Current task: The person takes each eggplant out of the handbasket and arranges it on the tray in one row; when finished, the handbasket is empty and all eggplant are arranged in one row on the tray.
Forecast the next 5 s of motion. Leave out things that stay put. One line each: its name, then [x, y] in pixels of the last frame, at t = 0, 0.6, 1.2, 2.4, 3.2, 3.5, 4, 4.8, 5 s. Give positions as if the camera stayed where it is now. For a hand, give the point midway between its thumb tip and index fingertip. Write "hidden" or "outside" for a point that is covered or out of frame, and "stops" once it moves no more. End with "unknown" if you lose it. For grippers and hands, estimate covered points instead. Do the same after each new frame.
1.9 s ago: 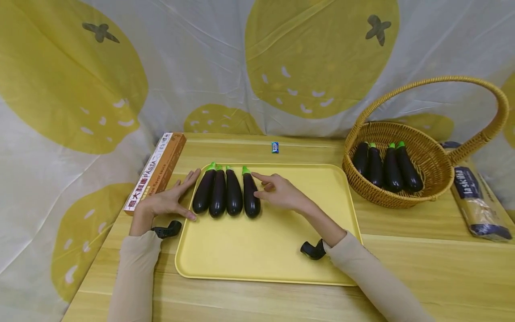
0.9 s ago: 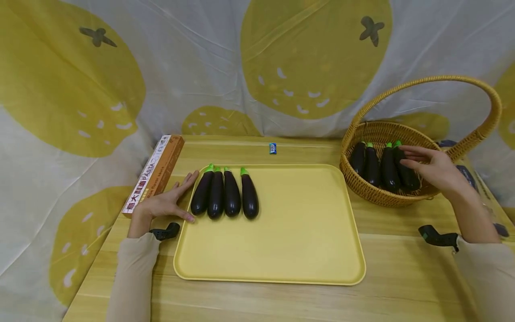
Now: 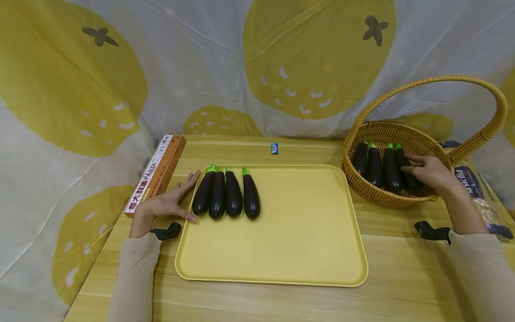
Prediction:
dark purple eggplant with green stem: [406, 167] [406, 168] [407, 165] [392, 190] [302, 198] [277, 194] [267, 193] stops
right hand: [402, 158] [401, 157] [405, 153] [392, 179] [298, 189] [272, 186] [262, 185] stops

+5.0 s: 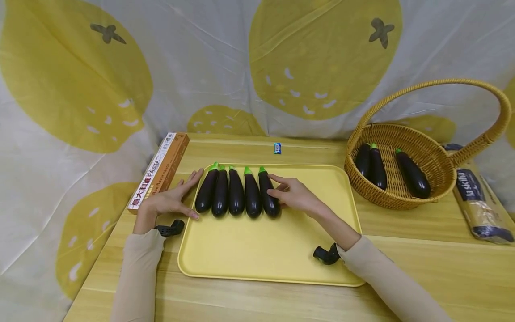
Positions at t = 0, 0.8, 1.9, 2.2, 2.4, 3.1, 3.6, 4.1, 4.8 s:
dark purple eggplant with green stem: [412, 174] [412, 174] [403, 171] [402, 173] [400, 173] [404, 169] [399, 189] [341, 196] [288, 192]
right hand: [264, 183] [391, 155] [395, 160] [393, 162] [392, 164] [400, 157] [396, 178] [334, 186] [279, 184]

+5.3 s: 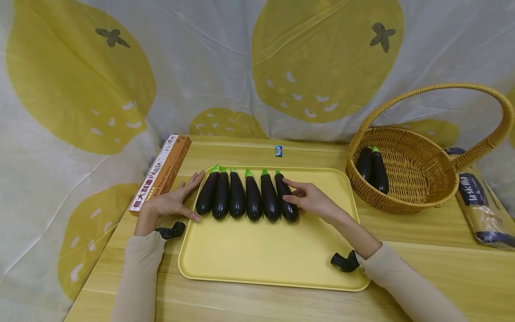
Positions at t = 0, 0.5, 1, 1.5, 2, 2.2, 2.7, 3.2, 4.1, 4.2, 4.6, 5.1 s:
dark purple eggplant with green stem: [379, 172] [379, 172] [379, 172] [379, 172] [383, 172] [381, 171] [394, 172] [388, 173] [388, 173] [389, 172] [401, 165] [379, 189]
right hand: [277, 188] [278, 187] [291, 180] [372, 159] [376, 166] [374, 166] [390, 163] [386, 163] [385, 163] [388, 161] [397, 153] [375, 176]

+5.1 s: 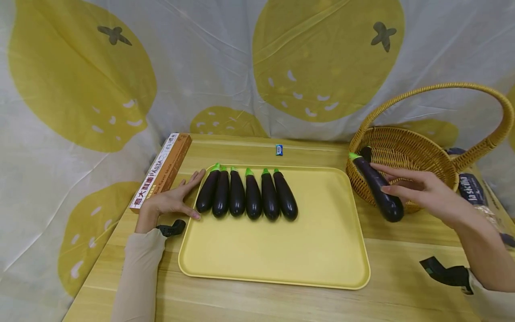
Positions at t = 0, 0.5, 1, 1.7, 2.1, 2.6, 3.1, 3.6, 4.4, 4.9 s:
dark purple eggplant with green stem: [378, 188] [312, 197] [300, 195] stops
dark purple eggplant with green stem: [365, 154] [365, 154] [365, 154] [365, 154] [365, 154] [365, 163] [384, 171] [382, 173] [392, 182] [329, 194]
right hand: [375, 175] [302, 187] [293, 186] [316, 171] [372, 150] [364, 157] [383, 164] [382, 165] [393, 174] [326, 188]

